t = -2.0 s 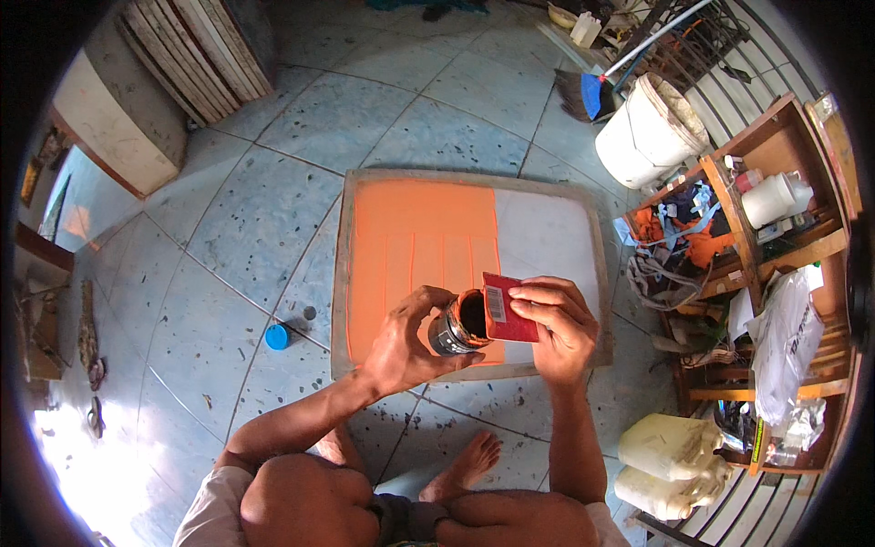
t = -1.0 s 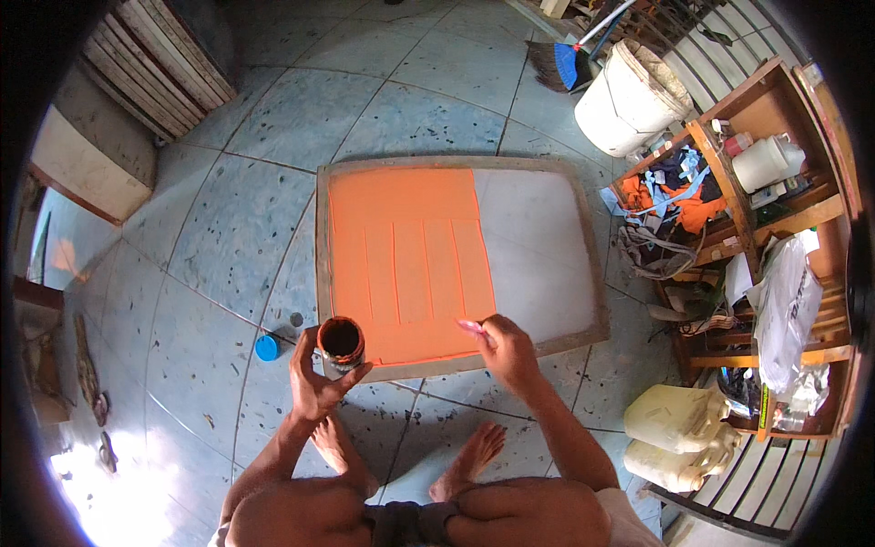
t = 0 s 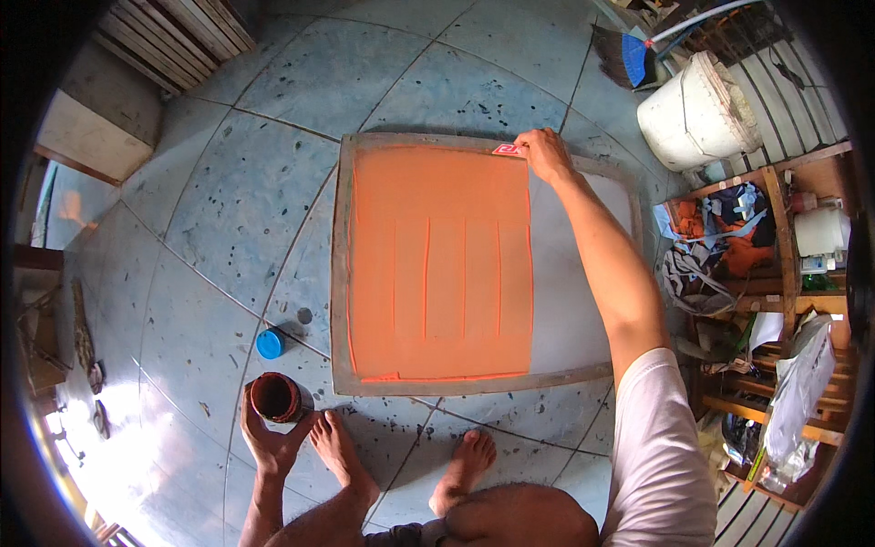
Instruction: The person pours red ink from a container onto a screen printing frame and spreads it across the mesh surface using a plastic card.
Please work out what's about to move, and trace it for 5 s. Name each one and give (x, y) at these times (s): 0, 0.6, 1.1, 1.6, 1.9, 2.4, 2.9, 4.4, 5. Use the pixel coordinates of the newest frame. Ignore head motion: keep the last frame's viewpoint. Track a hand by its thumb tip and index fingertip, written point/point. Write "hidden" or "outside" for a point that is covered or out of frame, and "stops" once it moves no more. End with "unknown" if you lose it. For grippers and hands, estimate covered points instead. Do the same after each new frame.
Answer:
dark jar of orange-red ink: (278, 398) (292, 396) (311, 378) (344, 373) (351, 375) (382, 371) (456, 357) (398, 366) (330, 375)
red and white plastic card: (509, 149) (510, 180) (517, 254) (512, 338) (512, 348) (514, 344) (485, 370) (553, 342) (548, 359)
left hand: (316, 415)/(272, 385) (328, 414)/(287, 381) (346, 404)/(305, 361) (378, 408)/(341, 352) (381, 409)/(349, 356) (397, 399)/(371, 354) (465, 393)/(445, 338) (408, 397)/(383, 344) (353, 387)/(323, 359)
right hand: (521, 148)/(516, 146) (524, 181)/(520, 183) (519, 253)/(519, 254) (525, 344)/(522, 342) (522, 356)/(521, 357) (516, 346)/(517, 340) (507, 378)/(507, 372) (550, 345)/(557, 340) (550, 362)/(554, 361)

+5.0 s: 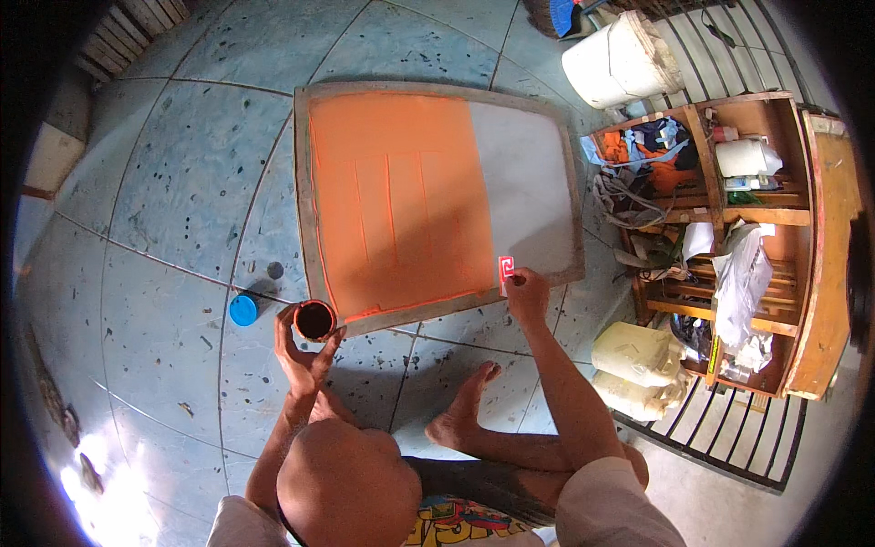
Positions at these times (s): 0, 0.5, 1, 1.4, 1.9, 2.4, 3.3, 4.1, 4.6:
dark jar of orange-red ink: (314, 323) (299, 352) (305, 352) (301, 354) (313, 314) (362, 231) (399, 238) (347, 261) (347, 320)
red and white plastic card: (507, 275) (491, 276) (427, 285) (378, 289) (386, 278) (405, 232) (452, 190) (455, 147) (448, 94)
left hand: (340, 330)/(305, 308) (326, 356)/(289, 336) (331, 359)/(295, 339) (330, 362)/(293, 342) (333, 328)/(301, 302) (384, 260)/(355, 215) (417, 271)/(385, 210) (374, 288)/(334, 241) (367, 338)/(332, 301)
right hand: (510, 277)/(513, 276) (491, 283)/(494, 282) (421, 294)/(427, 287) (375, 295)/(379, 296) (386, 281)/(384, 272) (409, 242)/(417, 235) (471, 199)/(472, 197) (468, 151)/(465, 145) (460, 92)/(454, 90)

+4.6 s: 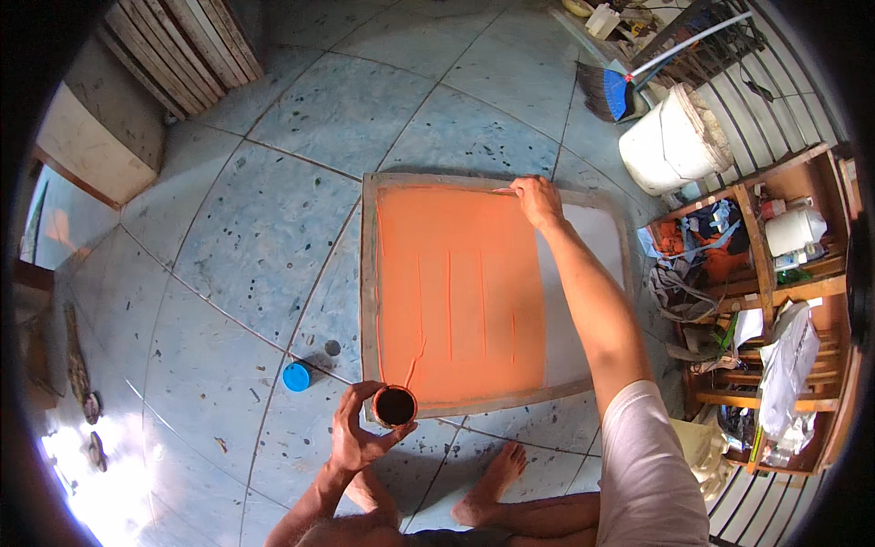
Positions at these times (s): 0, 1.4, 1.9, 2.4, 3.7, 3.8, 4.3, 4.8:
dark jar of orange-red ink: (394, 408) (443, 406) (428, 386) (436, 363) (321, 435) (327, 442) (338, 428) (336, 431)
red and white plastic card: (507, 190) (513, 368) (487, 365) (465, 377) (392, 188) (389, 185) (389, 219) (388, 349)
left hand: (410, 426)/(381, 389) (452, 430)/(437, 386) (438, 406)/(418, 371) (452, 393)/(429, 348) (356, 454)/(312, 415) (356, 455)/(314, 419) (367, 446)/(326, 406) (365, 451)/(322, 411)
right hand: (519, 189)/(513, 187) (514, 377)/(505, 369) (494, 368)/(491, 361) (487, 378)/(482, 379) (401, 185)/(396, 186) (397, 179)/(393, 179) (398, 222)/(393, 221) (404, 351)/(396, 348)

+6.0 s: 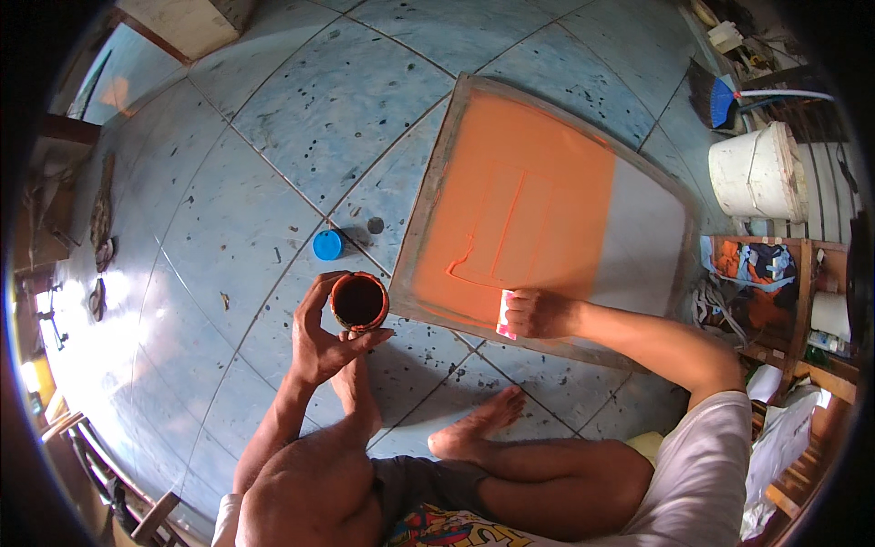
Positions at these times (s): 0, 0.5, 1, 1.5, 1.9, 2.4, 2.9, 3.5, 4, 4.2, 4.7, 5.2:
dark jar of orange-red ink: (360, 304) (380, 298) (427, 305) (486, 265) (494, 257) (493, 280) (464, 282) (482, 301) (477, 291) (436, 260) (359, 222) (377, 230)
red and white plastic card: (509, 313) (565, 321) (557, 290) (544, 272) (549, 270) (560, 230) (597, 331) (589, 327) (562, 308) (499, 280) (491, 271) (597, 289)
left hand: (388, 334)/(356, 281) (404, 334)/(379, 279) (436, 328)/(428, 280) (495, 302)/(485, 243) (506, 304)/(499, 230) (497, 320)/(491, 253) (472, 321)/(463, 262) (484, 340)/(482, 282) (479, 328)/(475, 270) (457, 305)/(444, 250) (397, 260)/(372, 210) (403, 270)/(380, 216)
right hand: (518, 326)/(519, 323) (574, 333)/(575, 331) (568, 293)/(562, 287) (554, 278)/(558, 274) (558, 277)/(564, 284) (580, 242)/(577, 236) (593, 327)/(599, 330) (592, 328)/(596, 325) (555, 309)/(558, 302) (492, 292)/(501, 282) (497, 269)/(499, 273) (596, 292)/(602, 288)

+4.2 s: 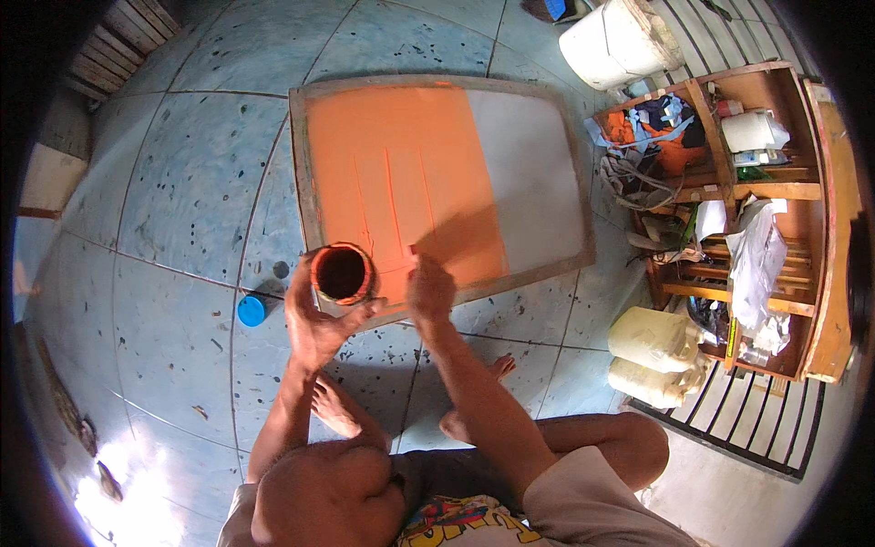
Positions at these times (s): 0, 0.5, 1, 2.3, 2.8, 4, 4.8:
dark jar of orange-red ink: (343, 275) (262, 281) (281, 278) (311, 252) (346, 213) (329, 270) (328, 281)
red and white plastic card: (414, 256) (403, 252) (508, 216) (384, 201) (407, 189) (497, 189) (487, 195)
left hand: (382, 303)/(345, 262) (311, 294)/(268, 263) (321, 299)/(278, 263) (337, 272)/(301, 242) (375, 248)/(334, 190) (357, 294)/(320, 255) (354, 304)/(318, 266)
right hand: (415, 270)/(418, 256) (407, 248)/(411, 250) (508, 219)/(512, 213) (389, 205)/(390, 195) (415, 190)/(413, 188) (497, 189)/(502, 189) (483, 197)/(483, 195)

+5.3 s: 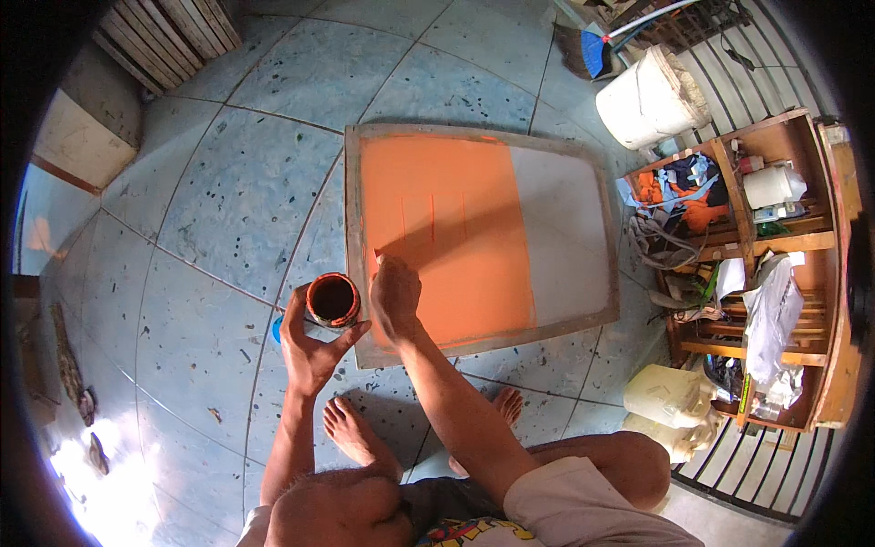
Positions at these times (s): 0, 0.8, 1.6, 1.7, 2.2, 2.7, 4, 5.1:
dark jar of orange-red ink: (332, 302) (333, 306) (308, 305) (301, 310) (307, 305) (297, 309) (377, 277) (305, 322)
red and white plastic card: (379, 260) (511, 218) (477, 207) (498, 204) (504, 199) (377, 216) (403, 218) (373, 136)
left hand: (367, 326)/(330, 291) (368, 331)/(329, 296) (342, 328)/(303, 296) (341, 329)/(303, 296) (343, 325)/(307, 293) (330, 328)/(292, 298) (403, 310)/(365, 255) (337, 344)/(302, 309)
right hand: (376, 268)/(380, 267) (507, 219)/(509, 222) (464, 206)/(471, 211) (500, 198)/(504, 203) (503, 193)/(504, 189) (377, 214)/(380, 213) (424, 220)/(418, 219) (384, 129)/(379, 131)

